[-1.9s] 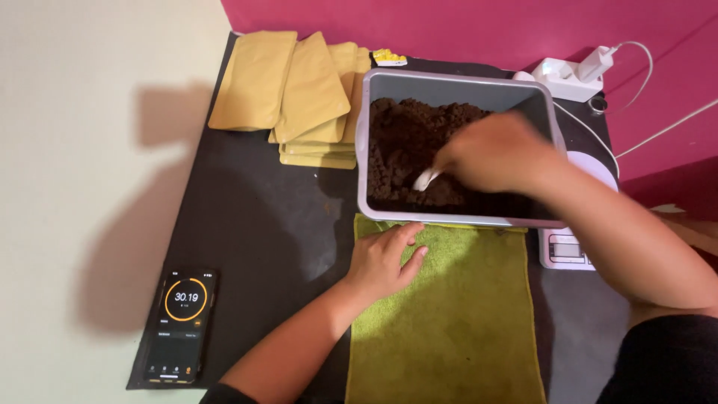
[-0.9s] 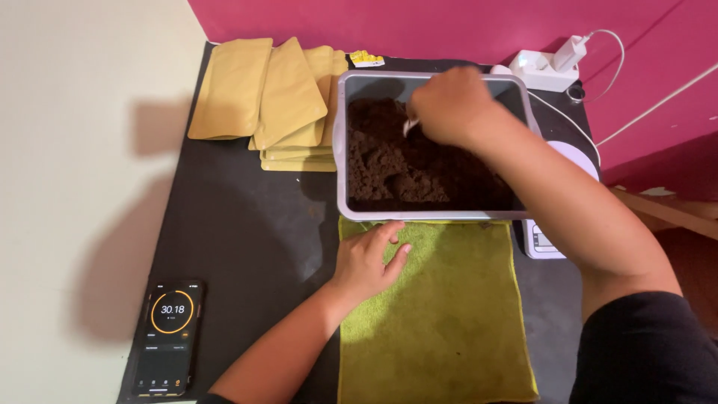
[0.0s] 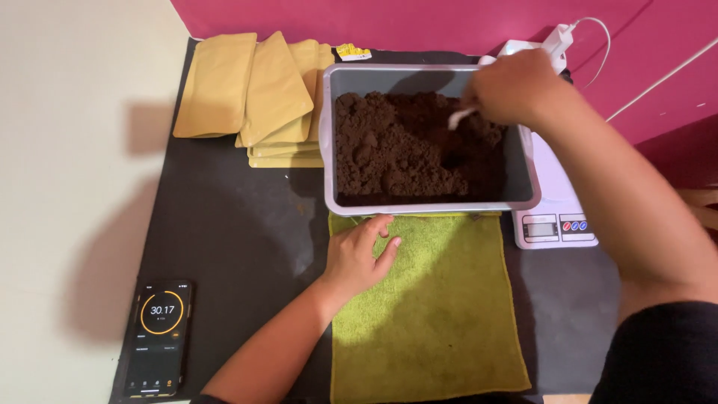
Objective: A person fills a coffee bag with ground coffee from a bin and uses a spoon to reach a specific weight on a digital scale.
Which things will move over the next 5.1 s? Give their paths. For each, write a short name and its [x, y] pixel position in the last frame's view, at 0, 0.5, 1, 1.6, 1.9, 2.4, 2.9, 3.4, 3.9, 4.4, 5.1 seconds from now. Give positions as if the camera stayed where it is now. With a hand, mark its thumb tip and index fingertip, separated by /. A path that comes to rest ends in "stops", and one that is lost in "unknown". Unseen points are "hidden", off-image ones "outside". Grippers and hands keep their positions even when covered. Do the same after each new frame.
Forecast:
white long-handled measuring spoon: [468, 112] [440, 160] [387, 140] [409, 142] [419, 126] [377, 97] [466, 156] [420, 136] [456, 126] [443, 108] [453, 143]
right hand: [478, 108]/[477, 105] [449, 152]/[443, 159] [393, 139]/[391, 144] [420, 132]/[414, 139] [437, 117]/[422, 127] [396, 94]/[378, 98] [482, 159]/[480, 162] [435, 121]/[427, 127] [460, 126]/[470, 120] [455, 100]/[464, 104] [476, 138]/[454, 138]

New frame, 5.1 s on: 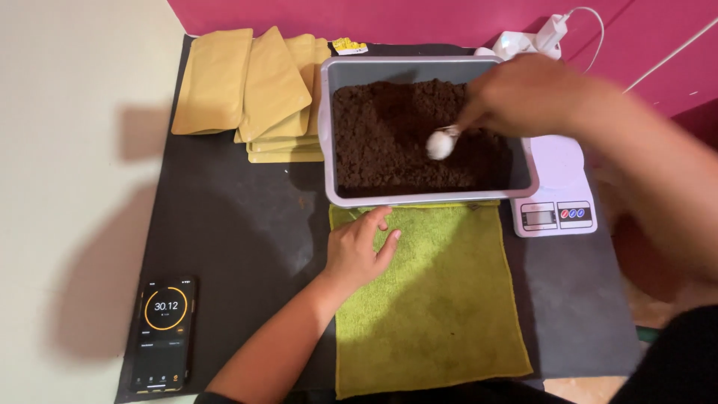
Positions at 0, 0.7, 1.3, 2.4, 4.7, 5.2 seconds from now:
white long-handled measuring spoon: [452, 131] [425, 130] [450, 113] [467, 114] [498, 149] [498, 149]
left hand: [396, 231]/[390, 208] [397, 230]/[390, 207] [397, 230]/[392, 209] [434, 281]/[437, 278] unknown
right hand: [475, 125]/[453, 126] [425, 118]/[436, 118] [462, 103]/[465, 100] [495, 126]/[467, 121] [539, 306]/[545, 294] [527, 331]/[557, 278]

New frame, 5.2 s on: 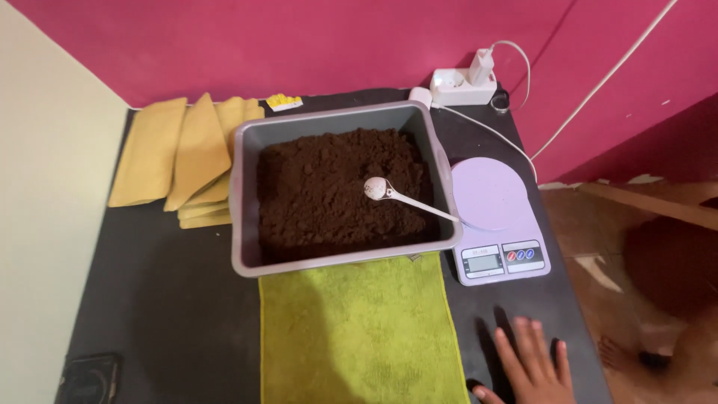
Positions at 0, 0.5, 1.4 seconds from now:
right hand: [476, 390]/[498, 330] [469, 400]/[485, 346] outside

